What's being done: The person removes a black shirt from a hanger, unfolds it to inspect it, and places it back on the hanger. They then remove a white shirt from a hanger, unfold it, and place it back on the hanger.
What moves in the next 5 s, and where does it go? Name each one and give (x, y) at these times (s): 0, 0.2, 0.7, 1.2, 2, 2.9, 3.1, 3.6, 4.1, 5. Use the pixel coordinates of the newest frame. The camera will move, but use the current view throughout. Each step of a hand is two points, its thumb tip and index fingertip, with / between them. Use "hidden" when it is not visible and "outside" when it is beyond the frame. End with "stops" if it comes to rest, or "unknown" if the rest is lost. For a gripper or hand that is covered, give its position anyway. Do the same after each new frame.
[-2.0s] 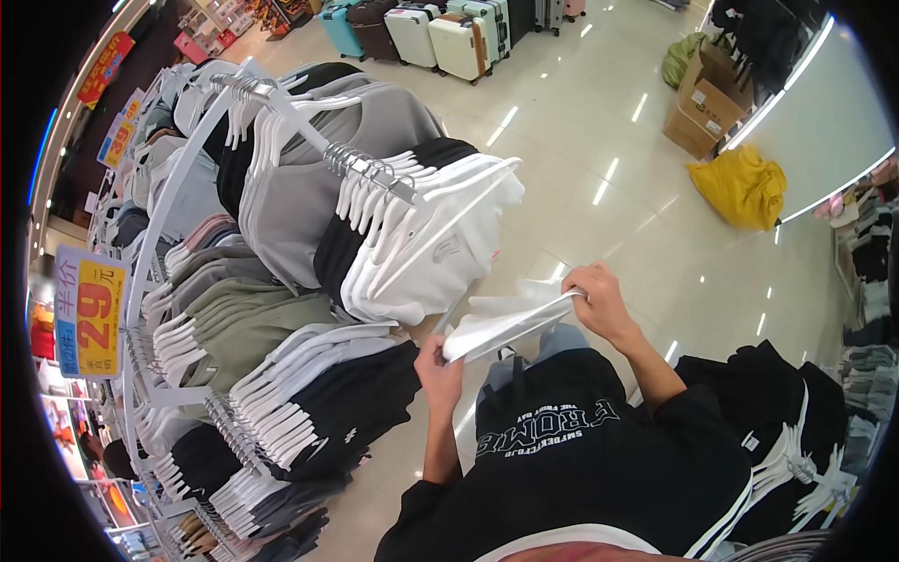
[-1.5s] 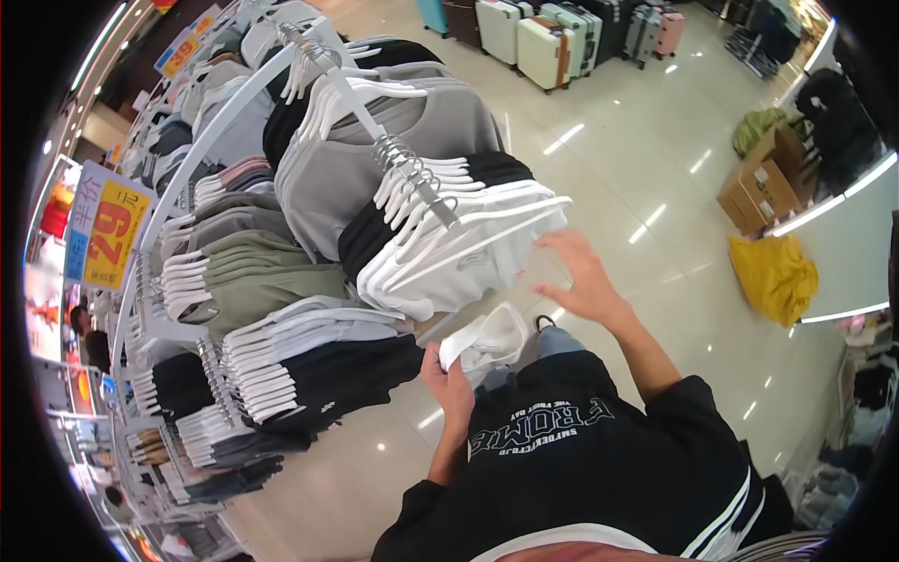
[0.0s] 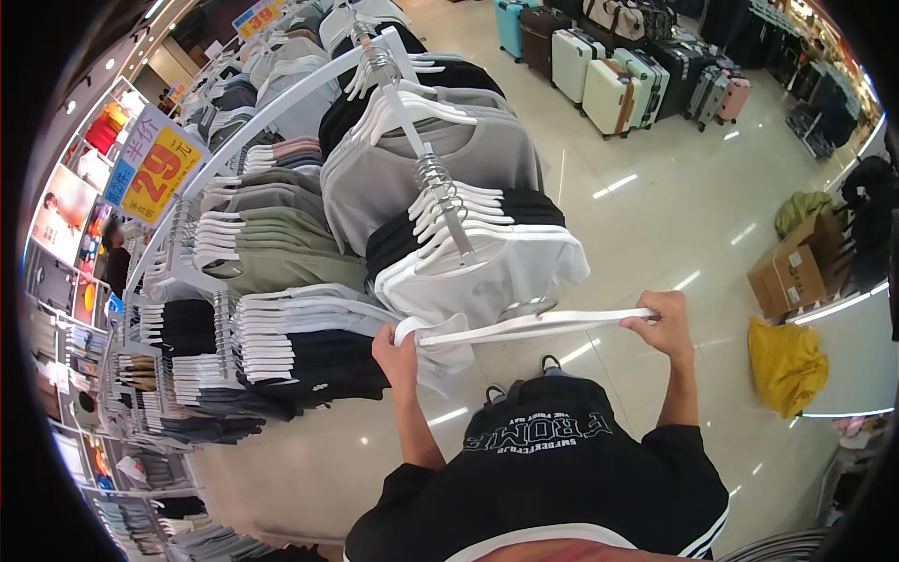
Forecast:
white T-shirt with gray logo: (440, 351) (439, 352) (443, 351) (440, 350) (468, 362) (517, 343) (537, 341) (550, 344) (542, 349) (526, 334)
white plastic hanger: (534, 323) (516, 329) (491, 344) (457, 345) (506, 360) (534, 318) (540, 313) (544, 341) (532, 360) (499, 353)
left hand: (408, 329)/(401, 339) (403, 335)/(395, 345) (400, 337)/(391, 344) (418, 334)/(414, 331) (425, 341)/(433, 333) (466, 349)/(473, 348) (485, 356)/(494, 355) (505, 374)/(512, 372) (493, 390)/(496, 385) (501, 360)/(505, 350)
right hand: (619, 321)/(644, 320) (598, 328)/(624, 324) (563, 344)/(588, 339) (529, 356)/(539, 361) (534, 324)/(530, 320) (584, 296)/(574, 283) (590, 289)/(594, 273) (600, 294)/(601, 271) (611, 302)/(609, 279) (582, 321)/(573, 302)

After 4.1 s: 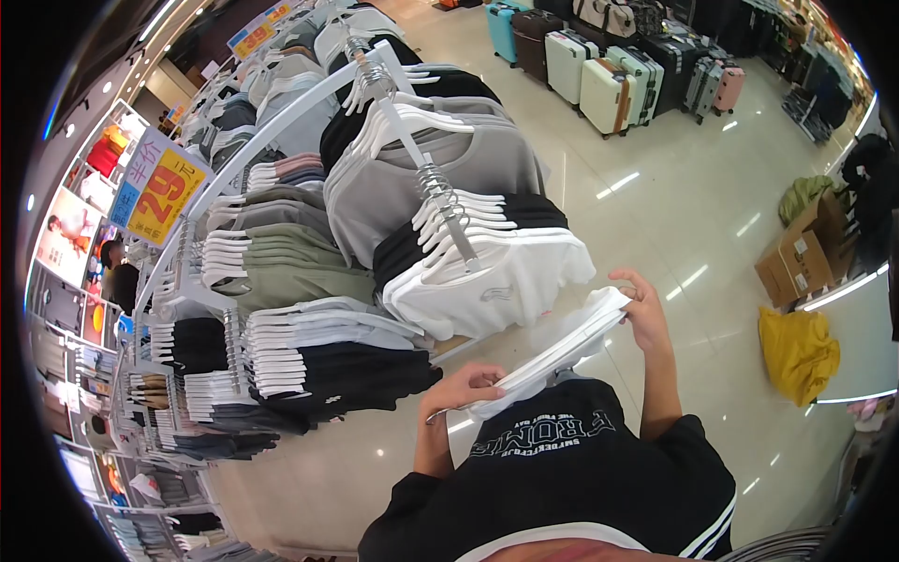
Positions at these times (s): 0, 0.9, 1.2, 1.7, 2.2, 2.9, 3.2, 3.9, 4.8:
white T-shirt with gray logo: (551, 351) (535, 337) (526, 346) (528, 315) (497, 299) (499, 300) (499, 300) (499, 300) hidden
white plastic hanger: (541, 362) (508, 357) (494, 354) (505, 266) (487, 266) (469, 270) (469, 270) hidden hidden
left hand: (504, 394)/(506, 389) (509, 364)/(513, 354) (517, 350)/(509, 350) (454, 306)/(448, 288) (417, 320)/(416, 319) (451, 393)/(441, 399) (499, 489)/(507, 495) (402, 542)/(405, 540) outside
right hand: (617, 300)/(614, 277) (589, 321)/(579, 302) (569, 346)/(572, 335) (568, 280)/(585, 274) (575, 261)/(578, 252) (563, 279)/(583, 258) (552, 336)/(563, 341) (424, 411)/(434, 407) (351, 505)/(357, 499)

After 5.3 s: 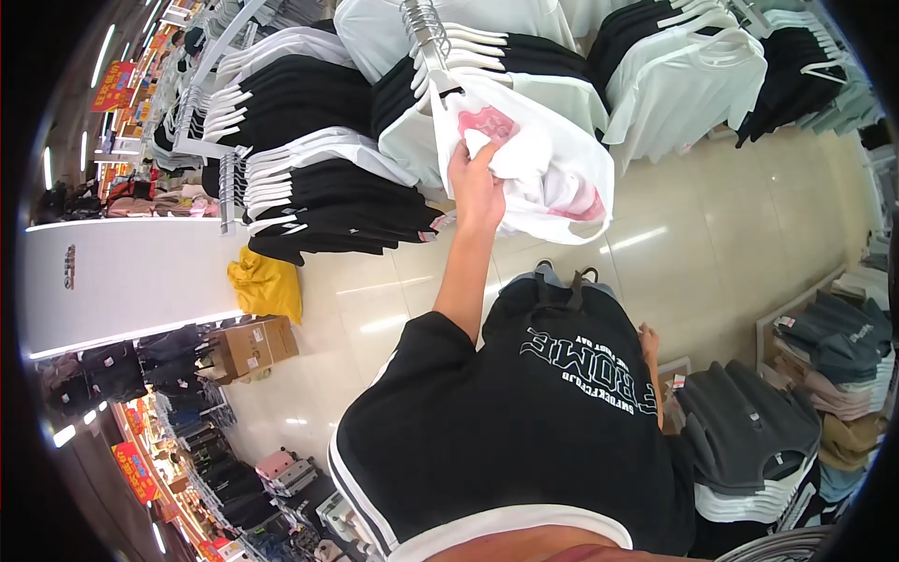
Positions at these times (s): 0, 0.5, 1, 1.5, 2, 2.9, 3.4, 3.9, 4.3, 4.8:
white T-shirt with label: (527, 166) (558, 202) (712, 264) (732, 375) (760, 430) (729, 327) (707, 318) (680, 320) (696, 294) (720, 256)
left hand: (495, 139)/(485, 124) (642, 336)/(634, 317) (629, 415)/(647, 383) (646, 265)/(657, 267) (652, 275)/(647, 293) (665, 267)/(675, 285) (669, 359)/(711, 357) (716, 250)/(716, 238) (746, 248)/(725, 246) (752, 253)/(738, 255)
right hand: (643, 321)/(639, 325) (651, 255)/(659, 238) (742, 311)/(761, 281) (771, 390)/(789, 371) (737, 379)/(749, 356) (736, 357)/(746, 341) (717, 304)/(725, 286) (689, 272)/(693, 251) (710, 304)/(716, 294) (705, 266)/(724, 251)

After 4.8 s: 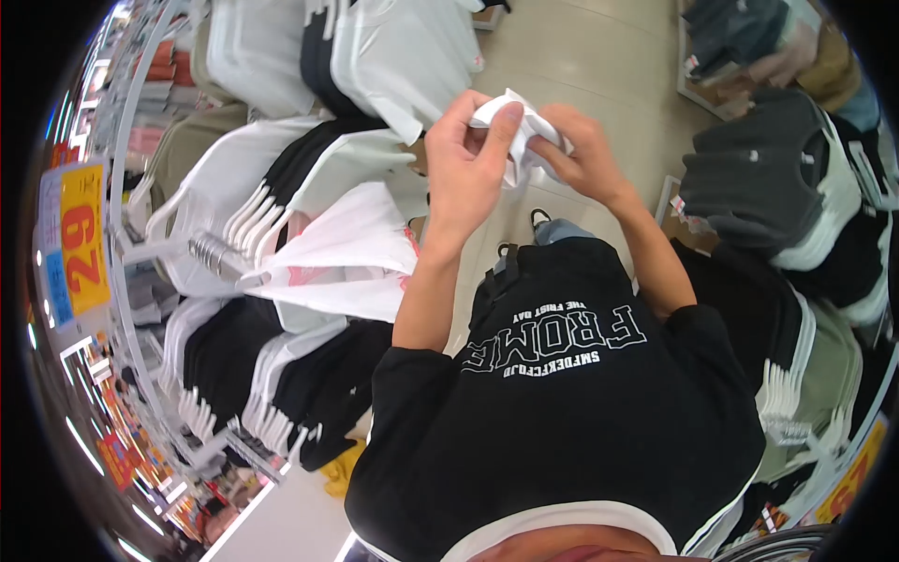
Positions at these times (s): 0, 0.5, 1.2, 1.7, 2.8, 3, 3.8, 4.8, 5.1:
white T-shirt with label: (517, 138) (514, 240) (417, 345) (410, 382) (412, 534) (418, 544) (343, 544) (261, 484) (226, 459)
left hand: (520, 105)/(517, 122) (486, 243)/(472, 220) (432, 351)/(419, 334) (395, 434)/(393, 426) (408, 559)/(415, 561) outside (336, 551)/(342, 555) (252, 490)/(254, 493) (217, 461)/(219, 466)
right hand: (528, 154)/(527, 120) (541, 236)/(506, 201) (393, 364)/(399, 320) (406, 286)/(401, 280) (381, 497)/(383, 489) (408, 520)/(396, 500) (354, 538)/(341, 531) (262, 466)/(259, 463) (230, 445)/(230, 444)

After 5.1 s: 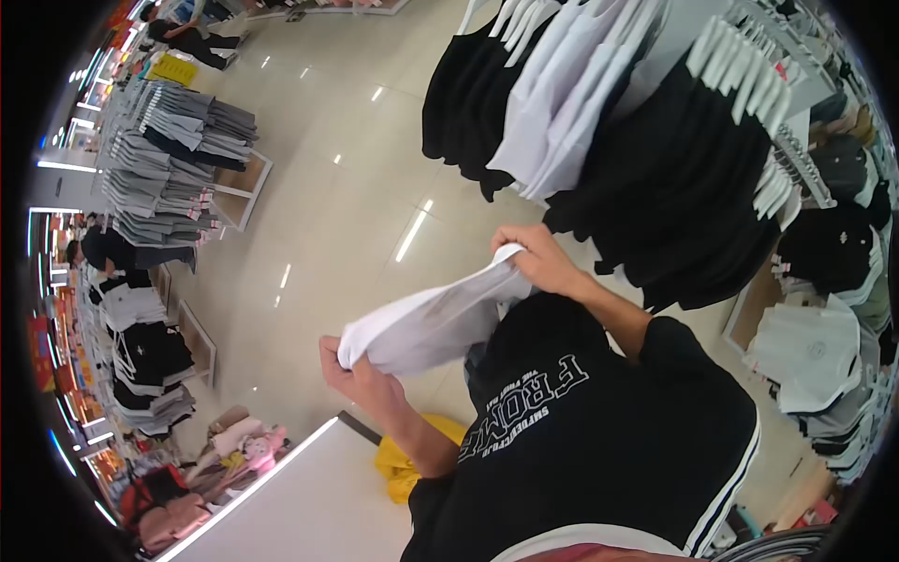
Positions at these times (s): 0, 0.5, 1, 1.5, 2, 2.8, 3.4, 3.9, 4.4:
white T-shirt with label: (433, 318) (296, 177) (298, 71) outside outside outside outside outside outside
left hand: (352, 336)/(353, 356) (251, 182)/(243, 194) (277, 58)/(267, 67) outside outside outside outside outside outside
right hand: (507, 253)/(502, 253) (366, 158)/(365, 156) (350, 77)/(351, 74) outside outside outside outside outside outside

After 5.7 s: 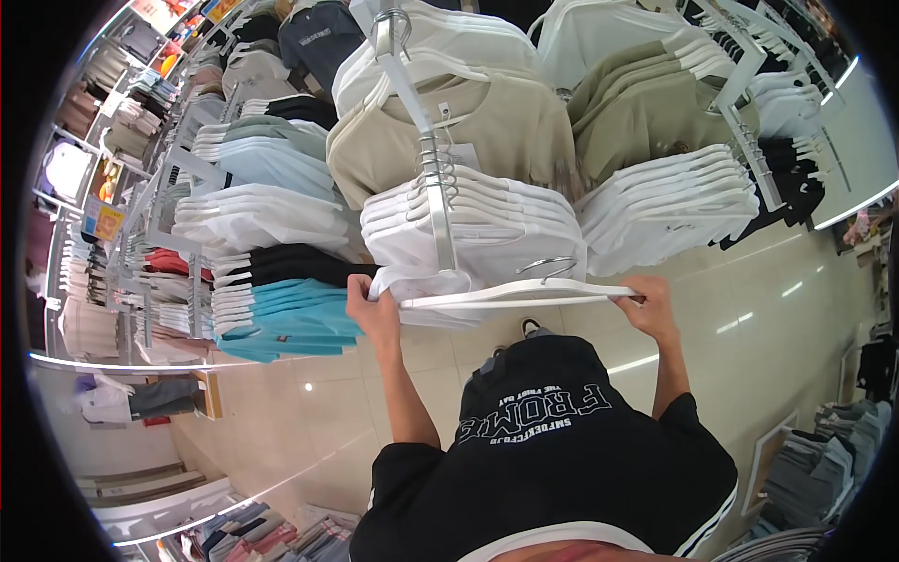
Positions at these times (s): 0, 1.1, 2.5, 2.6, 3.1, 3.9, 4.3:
white T-shirt with label: (421, 295) (461, 318) (478, 323) (477, 322) (523, 307) (497, 319) (488, 315)
white plastic hanger: (523, 292) (498, 328) (521, 309) (518, 316) (520, 320) (473, 339) (469, 325)
left hand: (382, 279)/(373, 292) (438, 317)/(424, 322) (447, 313)/(452, 318) (441, 321)/(444, 324) (475, 342)/(479, 342) (461, 313)/(471, 327) (454, 304)/(452, 318)
right hand: (614, 295)/(617, 294) (552, 326)/(557, 321) (510, 310)/(510, 295) (521, 300)/(520, 292) (591, 252)/(588, 247) (544, 305)/(537, 270) (553, 292)/(545, 279)

